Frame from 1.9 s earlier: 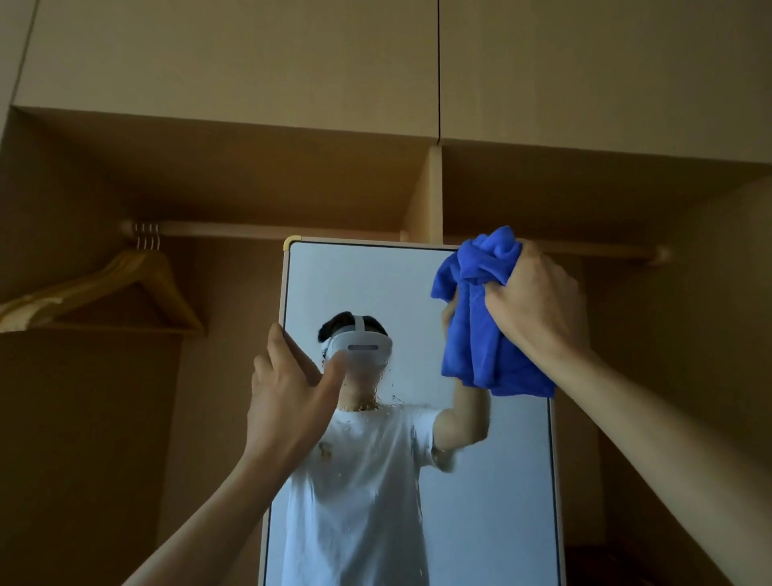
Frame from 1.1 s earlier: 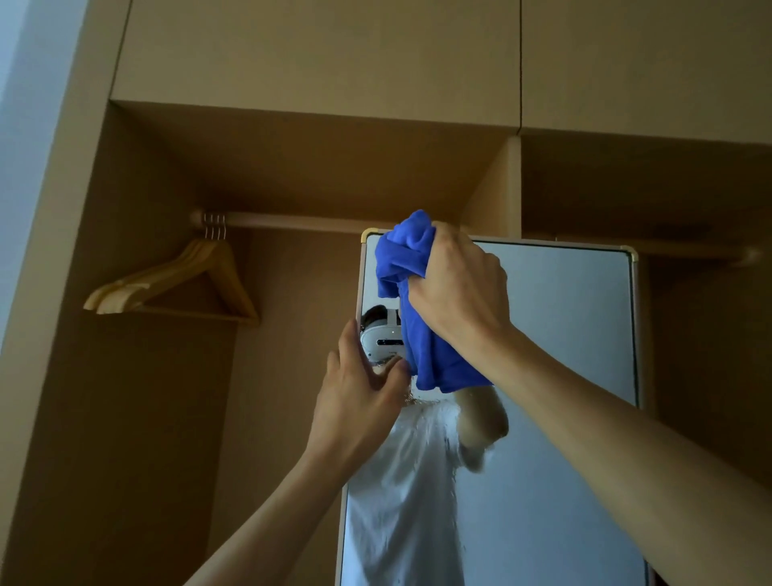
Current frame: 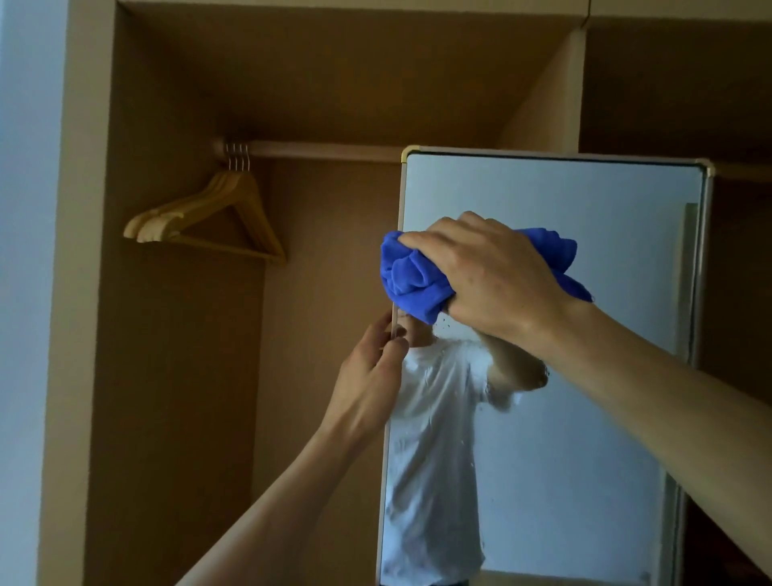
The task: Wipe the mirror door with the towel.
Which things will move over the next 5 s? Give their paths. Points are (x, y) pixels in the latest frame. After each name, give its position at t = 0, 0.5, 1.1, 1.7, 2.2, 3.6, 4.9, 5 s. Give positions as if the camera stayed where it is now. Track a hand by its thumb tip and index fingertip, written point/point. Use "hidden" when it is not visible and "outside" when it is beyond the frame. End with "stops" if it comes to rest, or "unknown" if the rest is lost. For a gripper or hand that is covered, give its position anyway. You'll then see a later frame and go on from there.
blue towel: (452, 272) (450, 327) (462, 278) (458, 256) (451, 320) (556, 320) (633, 280) (635, 289)
left hand: (398, 341)/(414, 317) (400, 366)/(415, 352) (413, 378)/(411, 330) (417, 400)/(401, 328) (401, 380)/(398, 334) (472, 373)/(393, 337) (482, 375)/(391, 344) (473, 373)/(390, 345)
right hand: (446, 282)/(421, 256) (445, 327)/(417, 293) (451, 285)/(428, 248) (452, 252)/(422, 211) (448, 323)/(428, 295) (558, 314)/(516, 285) (626, 280)/(592, 233) (625, 291)/(591, 249)

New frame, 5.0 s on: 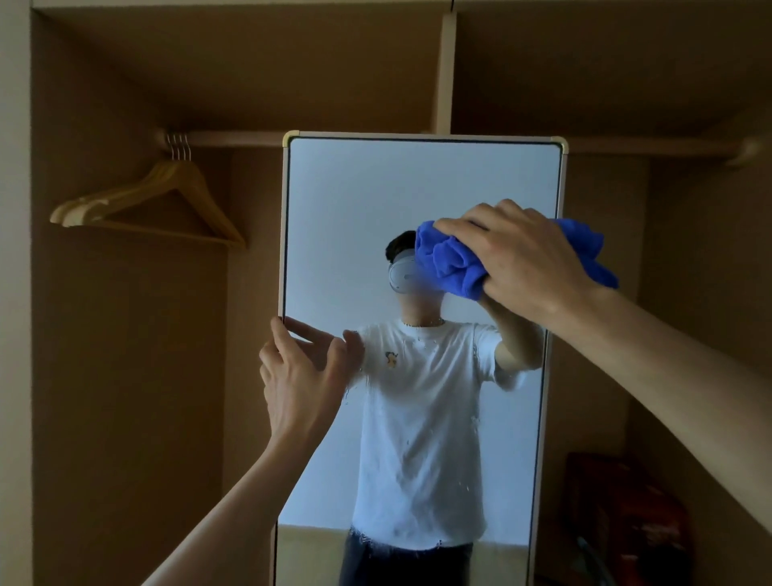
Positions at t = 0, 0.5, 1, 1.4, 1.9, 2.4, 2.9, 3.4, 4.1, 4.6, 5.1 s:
blue towel: (482, 259) (495, 293) (517, 264) (517, 322) (538, 305) (475, 298) (372, 298) (293, 310) (316, 313) (324, 381) (344, 315)
left hand: (341, 336)/(275, 313) (339, 339)/(274, 314) (335, 341)/(274, 315) (335, 344)/(274, 317) (328, 348)/(275, 317) (321, 345)/(279, 317) (309, 359)/(278, 316) (269, 350)/(277, 312) (244, 341)/(270, 322) (242, 352)/(281, 338) (255, 365)/(277, 346)
right hand: (475, 261)/(444, 222) (498, 294)/(462, 260) (522, 266)/(489, 225) (524, 329)/(491, 282) (546, 267)/(547, 262) (477, 262)/(485, 244) (375, 275)/(377, 238) (294, 285)/(301, 261) (316, 315)/(306, 297) (322, 387)/(300, 348) (348, 317)/(323, 295)

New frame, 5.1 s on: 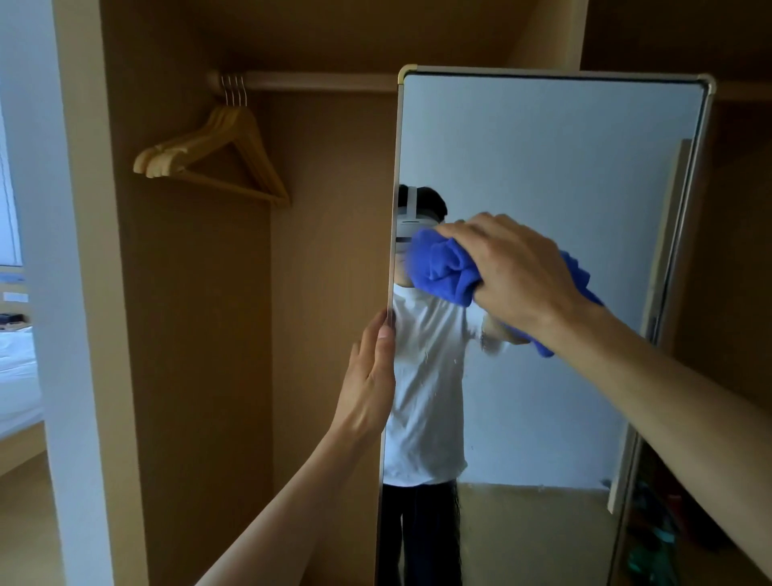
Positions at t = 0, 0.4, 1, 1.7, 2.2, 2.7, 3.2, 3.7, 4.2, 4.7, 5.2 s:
blue towel: (473, 271) (480, 331) (521, 270) (534, 341) (575, 265) (579, 349) (625, 277) (630, 351) (652, 297) (644, 353) (663, 342)
left hand: (386, 322)/(388, 304) (417, 363)/(385, 314) (430, 364)/(401, 313) (443, 357)/(383, 319) (442, 360)/(384, 322) (444, 375)/(386, 336) (447, 381)/(385, 346) (449, 382)/(385, 348) (447, 387)/(386, 347) (446, 390)/(387, 351) (438, 389)/(381, 351)
right hand: (477, 273)/(451, 250) (475, 336)/(451, 305) (529, 263)/(492, 237) (532, 343)/(501, 318) (576, 258)/(545, 238) (576, 355)/(541, 325) (626, 277)/(593, 241) (638, 347)/(584, 323) (660, 300)/(629, 256) (652, 361)/(631, 314) (680, 320)/(678, 279)

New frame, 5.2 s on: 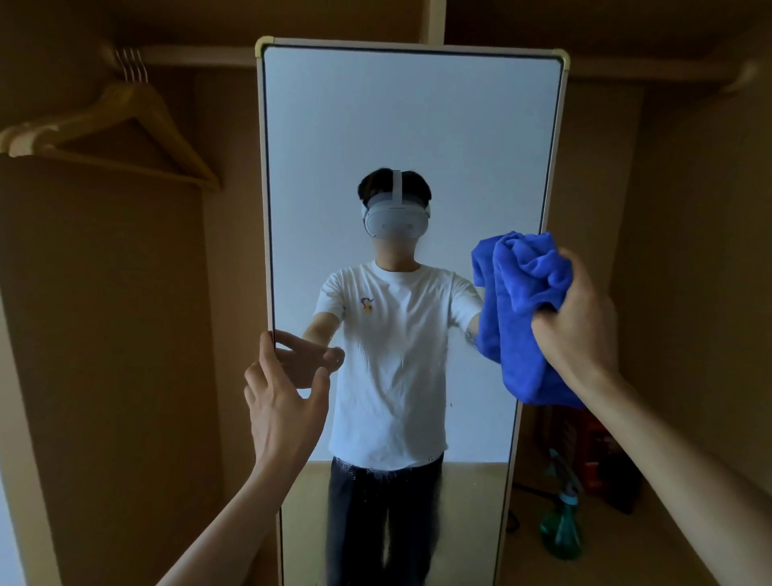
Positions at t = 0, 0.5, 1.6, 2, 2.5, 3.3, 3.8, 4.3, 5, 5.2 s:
blue towel: (523, 314) (470, 312) (295, 309) (311, 314) (322, 383) (338, 362) (354, 350) (381, 340) (416, 339) (424, 327)
left hand: (321, 367)/(264, 331) (317, 376)/(265, 331) (290, 392)/(270, 333) (260, 366)/(273, 332) (236, 350)/(287, 352) (253, 368)/(277, 354) (283, 374)/(287, 355) (300, 390)/(272, 360) (327, 396)/(271, 371) (327, 397)/(269, 374)
right hand: (538, 293)/(536, 253) (469, 281)/(477, 265) (299, 296)/(283, 276) (317, 314)/(286, 291) (316, 401)/(279, 358) (331, 361)/(309, 336) (352, 356)/(324, 320) (380, 340)/(354, 315) (416, 340)/(386, 304) (426, 322)/(394, 293)

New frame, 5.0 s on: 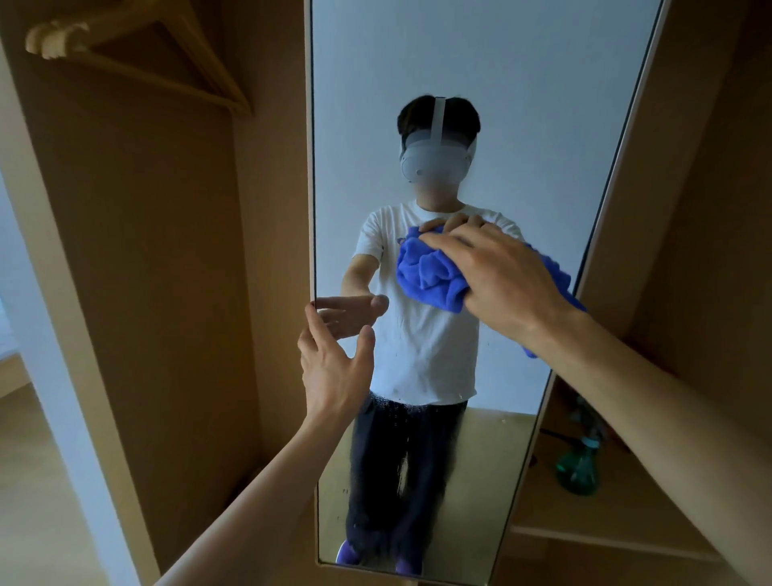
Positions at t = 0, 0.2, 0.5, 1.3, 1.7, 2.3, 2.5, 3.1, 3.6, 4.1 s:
blue towel: (461, 274) (471, 261) (465, 315) (512, 280) (515, 338) (553, 279) (551, 311) (566, 330) (559, 317) (501, 314)
left hand: (366, 326)/(310, 300) (366, 327)/(308, 302) (365, 331)/(309, 304) (363, 337)/(308, 309) (365, 340)/(310, 311) (361, 342)/(308, 313) (360, 345)/(308, 315) (350, 327)/(300, 300) (352, 329)/(318, 318) (348, 335)/(318, 315)
right hand: (460, 275)/(432, 236) (473, 256)/(441, 224) (463, 319)/(434, 290) (514, 282)/(484, 245) (515, 340)/(477, 314) (548, 273)/(518, 242) (540, 308)/(517, 276) (561, 310)/(564, 283) (565, 310)/(585, 274) (506, 305)/(514, 272)

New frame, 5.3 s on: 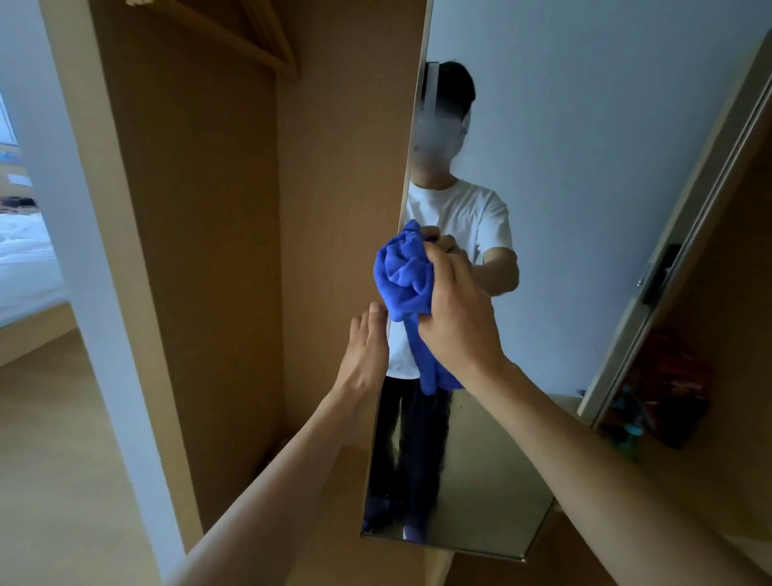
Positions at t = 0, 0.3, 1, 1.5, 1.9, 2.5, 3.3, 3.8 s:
blue towel: (413, 297) (435, 293) (439, 376) (471, 312) (472, 359) (510, 322) (521, 379) (555, 330)
left hand: (377, 301)/(402, 312) (371, 303)/(405, 315) (371, 318)/(396, 333) (377, 335)/(393, 341) (387, 343)/(392, 350) (405, 351)/(392, 340) (420, 355)/(387, 335) (428, 357)/(381, 336)
right hand: (422, 306)/(424, 251) (435, 301)/(419, 255) (417, 394)/(401, 348) (466, 315)/(445, 279) (462, 370)/(438, 336) (506, 334)/(481, 294) (509, 395)/(482, 357) (548, 337)/(525, 294)

